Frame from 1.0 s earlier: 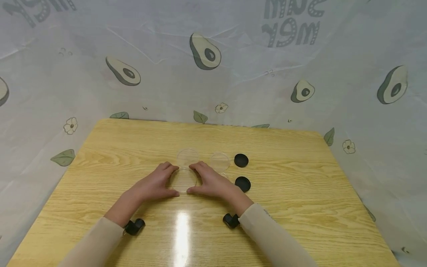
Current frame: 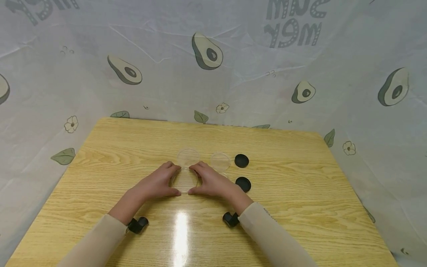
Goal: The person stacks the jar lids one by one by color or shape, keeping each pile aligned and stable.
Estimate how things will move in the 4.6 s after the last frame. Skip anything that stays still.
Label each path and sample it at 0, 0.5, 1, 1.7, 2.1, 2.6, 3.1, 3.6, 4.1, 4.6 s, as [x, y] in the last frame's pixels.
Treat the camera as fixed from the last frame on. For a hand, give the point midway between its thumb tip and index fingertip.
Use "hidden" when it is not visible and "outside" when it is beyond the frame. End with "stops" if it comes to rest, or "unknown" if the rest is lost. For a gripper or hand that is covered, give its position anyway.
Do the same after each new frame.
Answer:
large clear lid: [185, 180] [186, 185] [185, 200] [182, 208] stops
left hand: [185, 181] [186, 186] [184, 201] [182, 209] [181, 208] [180, 207] [175, 188] [173, 164] [182, 158] [186, 158]
right hand: [192, 180] [194, 185] [193, 199] [191, 208] [190, 208] [190, 208] [195, 188] [205, 162] [200, 155] [198, 157]

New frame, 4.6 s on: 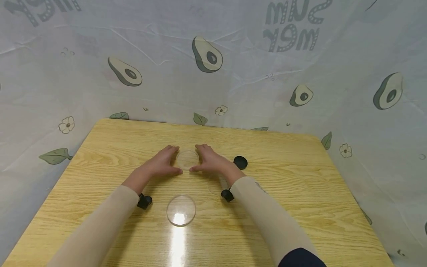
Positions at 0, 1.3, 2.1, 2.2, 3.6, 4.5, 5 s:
large clear lid: [187, 159] [187, 159] [187, 166] [187, 167] [180, 206] [181, 209] [182, 210]
left hand: [185, 159] [188, 159] [187, 167] [187, 168] [179, 206] [181, 210] [182, 212]
right hand: [197, 157] [194, 159] [195, 166] [195, 167] [189, 205] [189, 210] [190, 213]

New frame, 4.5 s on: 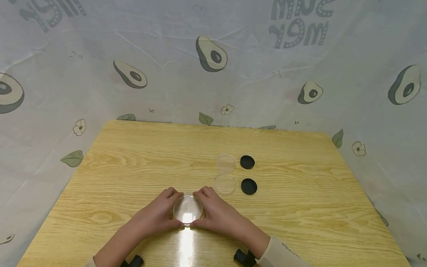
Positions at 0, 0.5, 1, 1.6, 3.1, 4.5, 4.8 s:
large clear lid: [187, 209] [189, 212] [190, 213] [190, 212] [196, 216] stops
left hand: [187, 211] [188, 212] [189, 214] [189, 214] [220, 178] [225, 184] [225, 184]
right hand: [196, 210] [196, 213] [196, 214] [196, 211] [236, 181] [230, 185] [230, 185]

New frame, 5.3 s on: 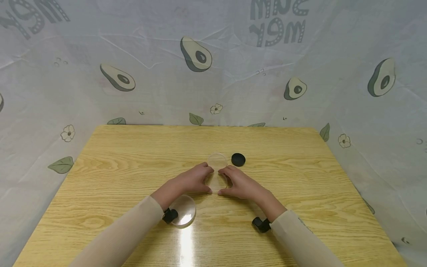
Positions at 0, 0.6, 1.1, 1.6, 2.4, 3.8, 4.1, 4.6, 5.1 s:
medium clear lid: [216, 182] [217, 188] [220, 196] [222, 203] stops
left hand: [217, 182] [218, 187] [220, 196] [221, 204] [221, 207] [216, 169] [214, 162] stops
right hand: [221, 183] [225, 188] [226, 197] [228, 205] [227, 206] [232, 172] [228, 162] [221, 158] [220, 160]

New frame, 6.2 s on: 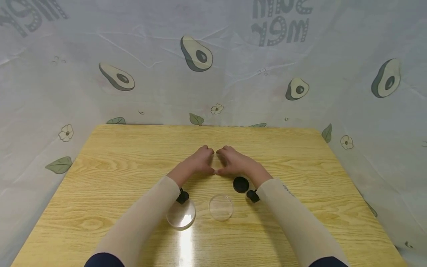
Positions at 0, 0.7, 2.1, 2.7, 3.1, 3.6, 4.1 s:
medium clear lid: [216, 162] [219, 171] [222, 199] [223, 205] stops
left hand: [218, 163] [221, 171] [223, 199] [223, 206] stops
right hand: [220, 162] [223, 170] [226, 199] [225, 206] stops

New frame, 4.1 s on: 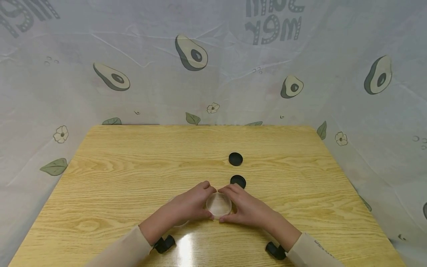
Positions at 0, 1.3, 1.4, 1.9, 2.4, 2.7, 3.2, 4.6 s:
small black lid: [238, 182] [238, 182] [238, 182] [238, 182] [240, 182] [240, 182] [240, 181] [257, 204]
left hand: [219, 205] [226, 179] [229, 173] [238, 175] [239, 183] [240, 182] [240, 181] [255, 205]
right hand: [222, 205] [239, 180] [244, 175] [248, 178] [245, 182] [245, 182] [245, 182] [261, 206]

